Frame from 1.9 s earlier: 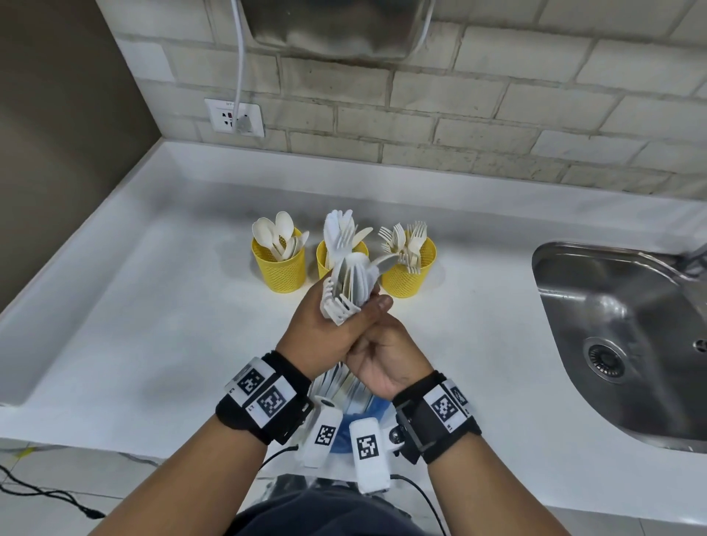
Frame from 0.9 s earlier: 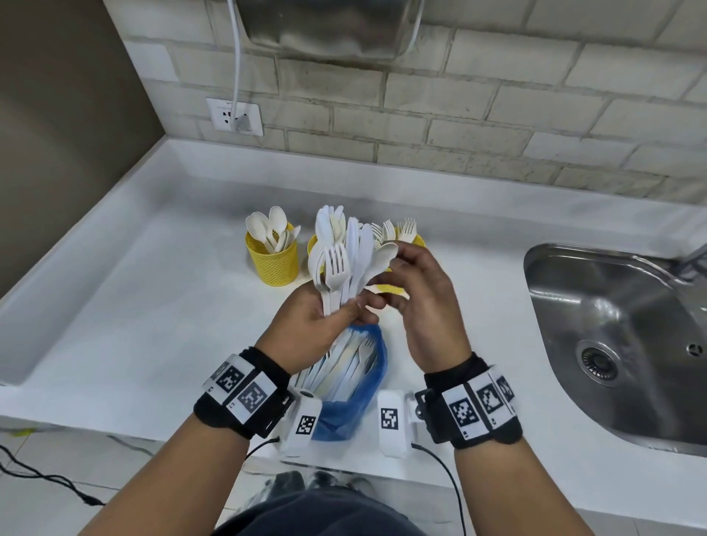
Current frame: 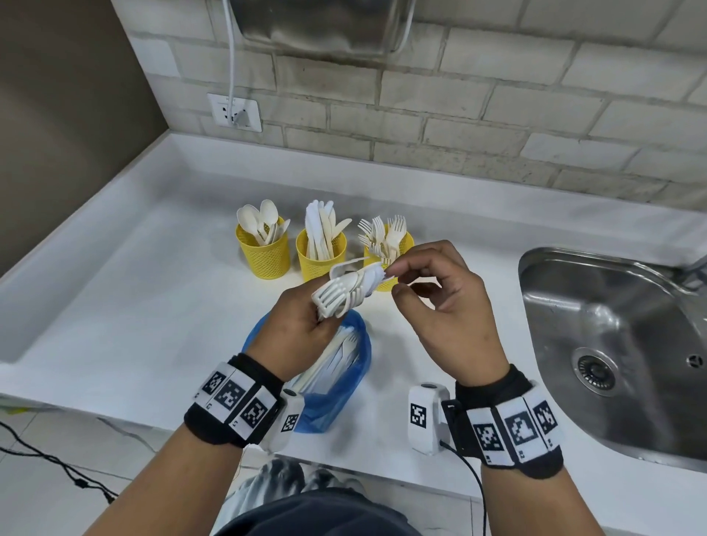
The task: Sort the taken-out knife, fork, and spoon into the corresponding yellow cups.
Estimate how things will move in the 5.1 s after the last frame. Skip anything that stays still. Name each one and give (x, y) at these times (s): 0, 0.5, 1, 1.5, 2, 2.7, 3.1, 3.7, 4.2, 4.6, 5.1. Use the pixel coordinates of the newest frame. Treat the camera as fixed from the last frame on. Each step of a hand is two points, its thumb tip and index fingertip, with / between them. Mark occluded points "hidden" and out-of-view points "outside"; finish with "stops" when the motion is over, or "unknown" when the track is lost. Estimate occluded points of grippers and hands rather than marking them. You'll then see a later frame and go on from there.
bunch of white plastic cutlery with spoons: (342, 294) (317, 286) (272, 274) (258, 269) (253, 251) (252, 250) (257, 260) (237, 251) (240, 252) (237, 249) (244, 259)
bunch of white plastic knives: hidden hidden (309, 248) (374, 221) (331, 220) (332, 213) (367, 231) (299, 213) (310, 204) (311, 201) (332, 212)
left hand: (345, 301)/(356, 279) (333, 301)/(345, 292) (292, 295)/(300, 307) (270, 291)/(278, 300) (268, 273)/(277, 281) (269, 271)/(278, 279) (259, 272)/(264, 255) (257, 264)/(264, 272) (255, 268)/(263, 275) (250, 263)/(259, 269) (242, 267)/(247, 252)
right hand: (396, 290)/(387, 274) (359, 276)/(361, 269) (330, 228)/(335, 227) (410, 198)/(410, 193) (296, 223)/(298, 220) (305, 205)/(297, 217) (389, 195)/(370, 205) (261, 214)/(259, 210) (276, 203)/(273, 202) (281, 190)/(278, 204) (347, 173)/(335, 174)

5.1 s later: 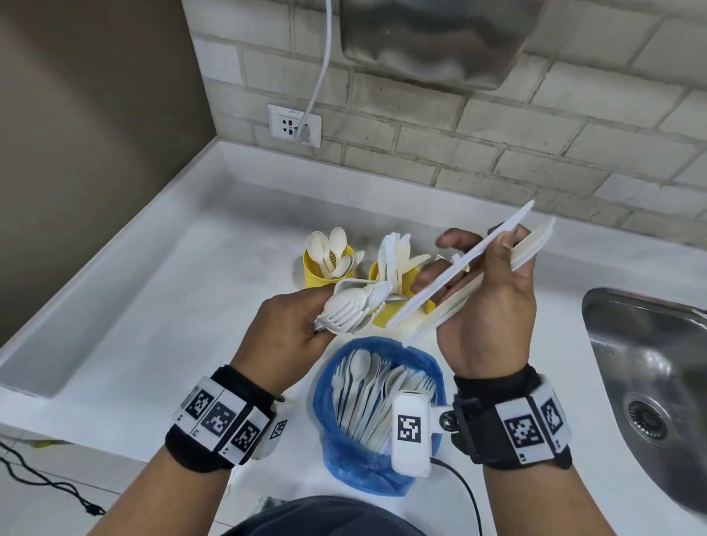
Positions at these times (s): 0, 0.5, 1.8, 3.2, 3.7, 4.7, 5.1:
bunch of white plastic knives: (477, 274) (449, 273) (486, 274) (468, 279) (509, 272) (443, 288) (439, 292)
left hand: (345, 317)/(352, 301) (327, 316)/(346, 295) (361, 330)/(359, 325) (368, 337)/(364, 344) (370, 335)/(366, 342) (353, 328)/(356, 310) (341, 331)/(354, 307)
right hand: (501, 232)/(491, 234) (399, 277)/(391, 277) (448, 251)/(444, 258) (410, 279)/(410, 274) (505, 230)/(488, 241) (392, 294)/(392, 291) (387, 297)/(390, 295)

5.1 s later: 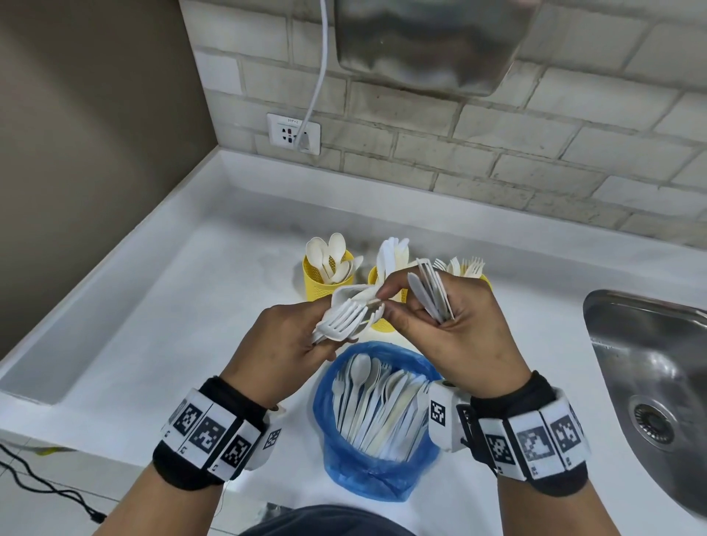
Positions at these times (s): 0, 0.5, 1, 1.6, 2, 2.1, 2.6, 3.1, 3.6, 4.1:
bunch of white plastic cutlery with spoons: (345, 316) (341, 314) (341, 311) (341, 296) (342, 295) (343, 294) (326, 299) (331, 301) (325, 314) (322, 315)
bunch of white plastic knives: (433, 295) (444, 286) (456, 279) (494, 281) (514, 261) (477, 261) (405, 274) (378, 293) (422, 287) (445, 287)
left hand: (339, 335)/(352, 312) (328, 337)/(344, 317) (354, 328)/(356, 328) (357, 314)/(352, 351) (358, 309)/(354, 339) (357, 308)/(352, 338) (342, 292)/(342, 366) (350, 301)/(356, 347) (348, 316)/(354, 313) (356, 326)/(359, 291)
right hand: (382, 301)/(385, 299) (388, 299)/(391, 286) (402, 277)/(398, 288) (508, 242)/(466, 244) (491, 228)/(475, 249) (447, 238)/(437, 257) (367, 282)/(376, 278) (361, 298)/(355, 305) (367, 303)/(385, 288) (400, 283)/(400, 299)

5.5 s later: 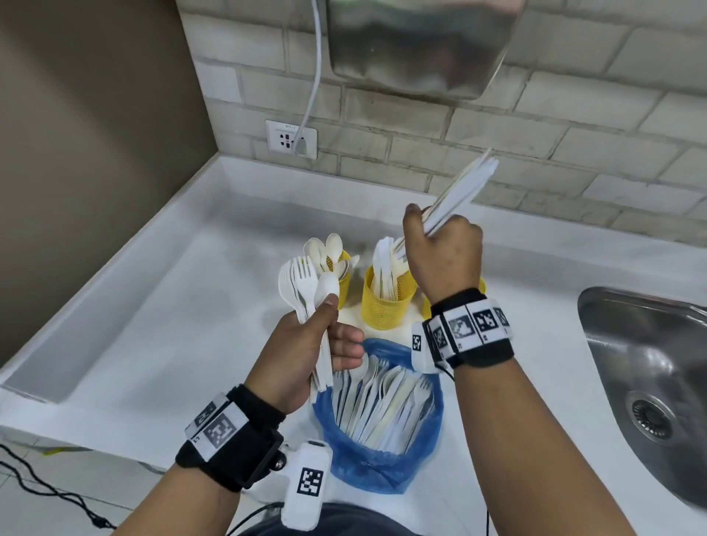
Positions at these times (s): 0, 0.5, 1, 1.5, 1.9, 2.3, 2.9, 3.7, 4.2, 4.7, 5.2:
bunch of white plastic cutlery with spoons: (313, 304) (314, 292) (325, 304) (337, 327) (323, 331) (314, 315) (314, 300) (332, 294) (319, 294) (329, 324) (331, 340)
bunch of white plastic knives: (444, 208) (387, 267) stops
bunch of white plastic forks: hidden hidden hidden hidden hidden (376, 306) (374, 312) (366, 296) (455, 273) (387, 290) (397, 279)
left hand: (334, 294)/(343, 319) (343, 290)/(342, 328) (346, 306)/(353, 295) (322, 341)/(335, 314) (311, 346)/(322, 315) (310, 326)/(321, 307) (307, 315)/(303, 304) (328, 314)/(322, 294) (344, 318)/(340, 293) (355, 353)/(338, 359) (360, 371)/(354, 366)
right hand: (415, 203)/(421, 247) (383, 232)/(406, 238) (377, 264)/(363, 262) (377, 323)/(367, 304) (352, 339)/(351, 315) (394, 292)/(394, 290) (320, 312)/(340, 304) (339, 293)/(331, 285) (476, 240)/(457, 264) (342, 291)/(335, 295) (353, 278)/(358, 288)

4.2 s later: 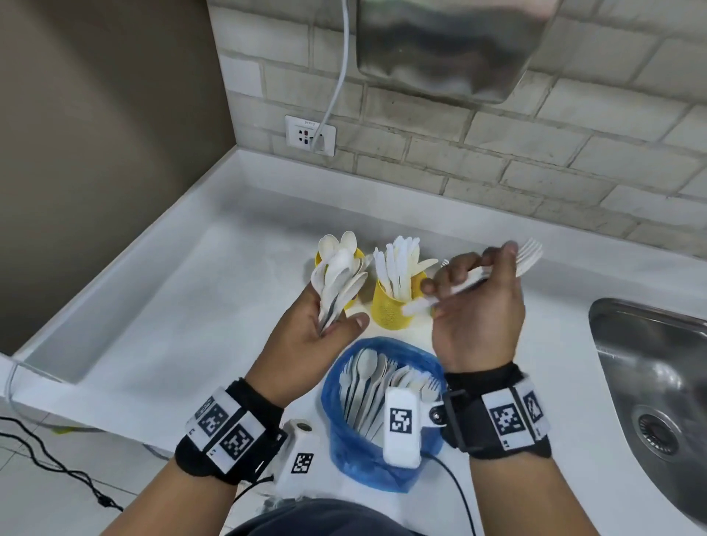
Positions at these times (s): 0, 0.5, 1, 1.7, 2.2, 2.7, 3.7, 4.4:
bunch of white plastic cutlery with spoons: (337, 290) (348, 319) (350, 335) (379, 342) (392, 300) (432, 311) (466, 325) (485, 344)
bunch of white plastic forks: (475, 275) (407, 289) (417, 278) (439, 280) (507, 289) (500, 303) (511, 311) (550, 317)
left hand: (360, 314)/(358, 289) (372, 349)/(356, 354) (376, 367)/(372, 362) (406, 379)/(400, 372) (410, 310)/(418, 320) (455, 317)/(467, 297) (494, 325)/(466, 375) (495, 367)/(483, 356)
right hand: (497, 243)/(478, 267) (362, 287)/(356, 291) (373, 275)/(378, 285) (433, 252)/(419, 282) (477, 260)/(475, 283) (457, 298)/(463, 301) (483, 305)/(470, 302) (509, 305)/(515, 314)

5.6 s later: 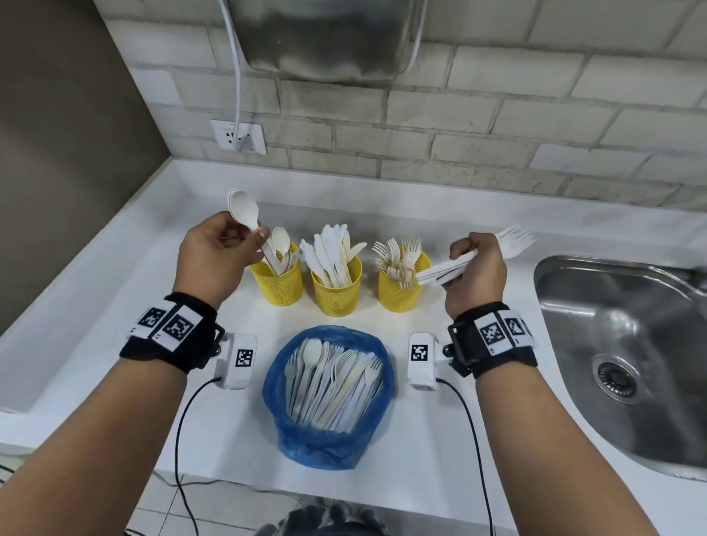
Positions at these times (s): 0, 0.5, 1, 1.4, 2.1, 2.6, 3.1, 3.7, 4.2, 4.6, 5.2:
bunch of white plastic cutlery with spoons: (253, 227) (264, 228) (267, 252) hidden hidden hidden hidden hidden hidden hidden hidden
bunch of white plastic forks: (475, 256) (435, 239) (401, 268) stops
left hand: (264, 230)/(256, 233) (270, 231)/(258, 235) (263, 246)/(255, 226) (288, 247)/(284, 230) (283, 271)/(253, 226) (285, 275)/(252, 225) (314, 358)/(310, 352) (300, 396)/(287, 408) (309, 384)/(306, 366) (307, 377)/(302, 359) (325, 386)/(311, 383)
right hand: (469, 240)/(466, 256) (419, 236)/(417, 247) (395, 246)/(416, 231) (392, 249)/(393, 230) (384, 282)/(401, 241) (383, 285)/(408, 245) (347, 338)/(342, 333) (347, 406)/(369, 430) (339, 393)/(364, 383) (340, 389)/(361, 388) (341, 390)/(356, 389)

